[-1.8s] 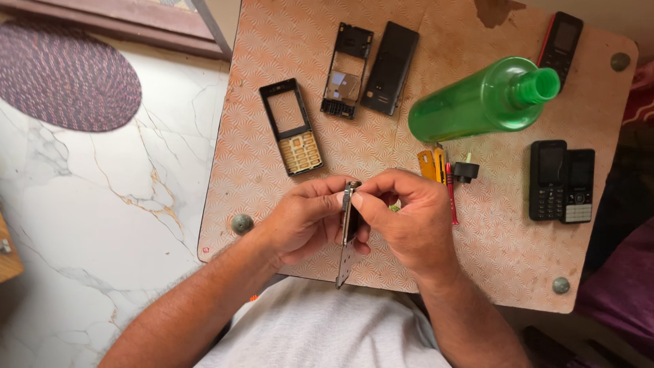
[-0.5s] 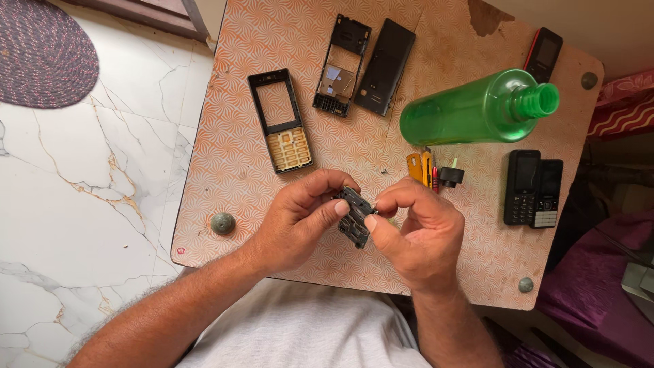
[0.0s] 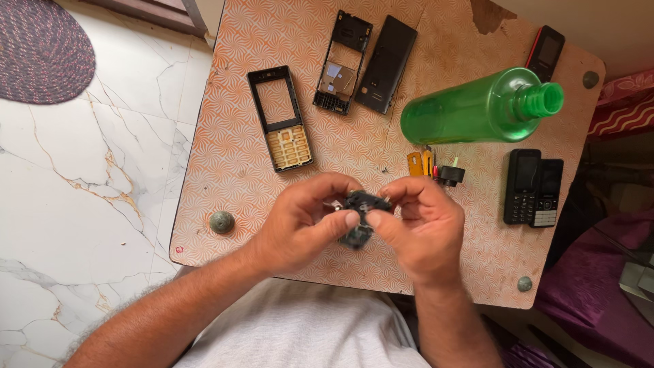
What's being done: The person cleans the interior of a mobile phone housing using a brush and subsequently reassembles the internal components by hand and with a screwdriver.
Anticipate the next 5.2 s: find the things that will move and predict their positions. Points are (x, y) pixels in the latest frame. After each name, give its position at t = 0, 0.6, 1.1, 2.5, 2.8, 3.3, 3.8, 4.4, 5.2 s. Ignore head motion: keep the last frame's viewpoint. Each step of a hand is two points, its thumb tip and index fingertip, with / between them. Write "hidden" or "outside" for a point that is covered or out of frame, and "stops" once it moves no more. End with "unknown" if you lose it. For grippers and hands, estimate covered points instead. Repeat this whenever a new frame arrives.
phone circuit board with screen: (360, 218) (355, 230) (353, 239) stops
left hand: (353, 215)/(358, 199) (341, 200)/(359, 197) (346, 199)/(354, 204) (343, 206)/(349, 206) (345, 205)/(349, 203) (344, 203)/(351, 203) (342, 208)/(347, 211) stops
right hand: (372, 217)/(385, 191) (388, 210)/(395, 188) (382, 213)/(381, 193) (374, 219)/(380, 195) (375, 218)/(381, 194) (379, 215)/(378, 193) (375, 219)/(378, 195) stops

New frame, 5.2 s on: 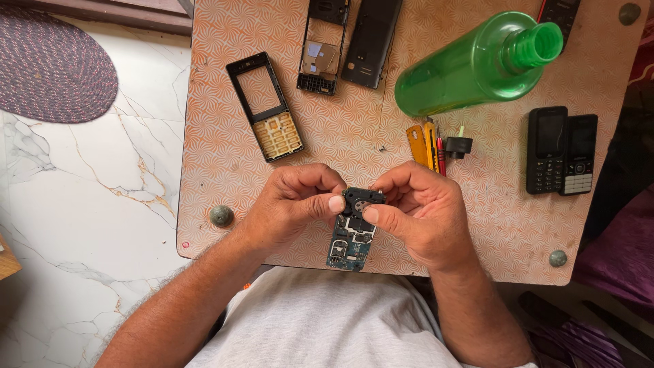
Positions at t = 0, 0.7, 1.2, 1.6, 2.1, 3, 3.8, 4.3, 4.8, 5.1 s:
left hand: (340, 202)/(343, 203) (338, 195)/(344, 199) (337, 199)/(343, 195) (336, 201)/(351, 191) (337, 196)/(350, 191) (340, 199)/(348, 191) (341, 199)/(348, 186) (342, 195)/(351, 187) (341, 200)/(350, 192) (339, 198)/(346, 190)
right hand: (371, 213)/(376, 190) (375, 204)/(379, 182) (367, 205)/(372, 183) (379, 197)/(380, 176) (378, 192)/(378, 169) (377, 198)/(379, 176) (369, 195)/(377, 168) (365, 194)/(374, 174) (365, 200)/(367, 177) (368, 197)/(371, 172)

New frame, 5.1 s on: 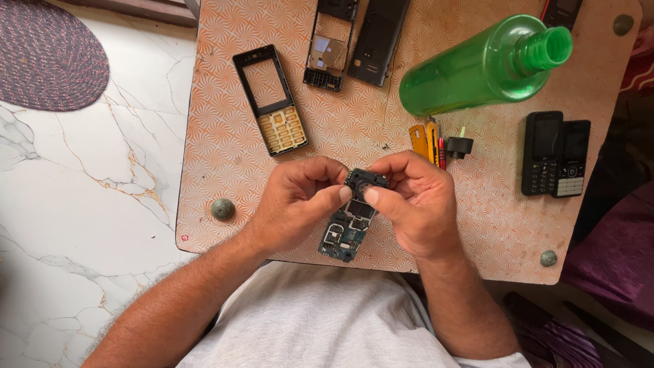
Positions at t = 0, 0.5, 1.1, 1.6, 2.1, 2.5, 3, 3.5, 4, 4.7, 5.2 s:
phone circuit board with screen: (352, 215) (348, 213) (345, 219) (349, 206) (358, 188) (329, 164) (307, 177) (318, 191) (307, 186) (337, 176) (335, 179)
left hand: (343, 193)/(349, 186) (337, 193)/(347, 182) (342, 194)/(346, 195) (332, 177)/(342, 175) (339, 175)/(347, 160) (322, 169)/(343, 121) (279, 131)/(341, 127) (277, 135)/(350, 153) (294, 165)/(333, 138) (341, 179)/(337, 147) (344, 202)/(324, 152)
right hand: (372, 193)/(375, 168) (363, 193)/(366, 167) (363, 187)/(356, 177) (373, 193)/(369, 180) (373, 189)/(370, 170) (324, 193)/(337, 171) (318, 241)/(325, 220) (302, 245)/(320, 152) (435, 207)/(442, 192) (406, 213)/(416, 200) (441, 185)/(453, 170)

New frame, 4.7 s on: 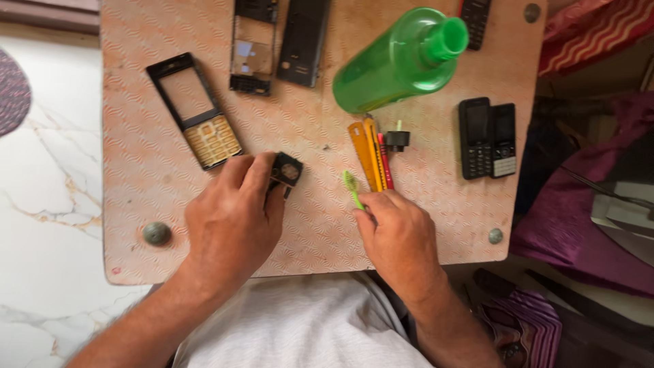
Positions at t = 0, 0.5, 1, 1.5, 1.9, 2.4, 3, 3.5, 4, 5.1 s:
red precision screwdriver: (385, 164) (383, 159) (381, 158) (325, 167) (368, 173) (356, 147) (354, 149) (356, 150) (372, 160) (382, 167)
left hand: (283, 186)/(273, 155) (290, 209)/(263, 161) (297, 205)/(270, 160) (295, 204)/(263, 162) (294, 205)/(261, 162) (293, 203)/(258, 155) (291, 206)/(258, 159) (290, 205)/(259, 162) (302, 181)/(308, 153) (319, 183)/(315, 180)
right hand: (356, 213)/(364, 198) (386, 181)/(394, 166) (376, 190)/(382, 172) (316, 211)/(310, 195) (362, 188)/(370, 165) (369, 161)/(400, 152) (367, 158)/(396, 150) (367, 158)/(394, 150) (388, 163)/(430, 152) (402, 166)/(441, 157)

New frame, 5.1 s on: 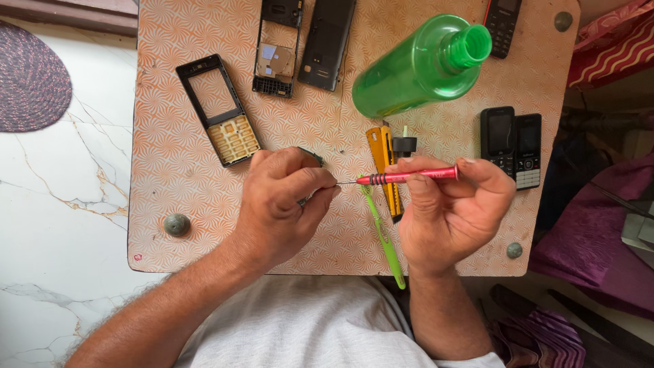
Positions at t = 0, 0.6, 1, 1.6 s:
right hand: (419, 176)/(460, 169) (419, 180)/(458, 172) (416, 180)/(456, 172) (398, 183)/(445, 171)

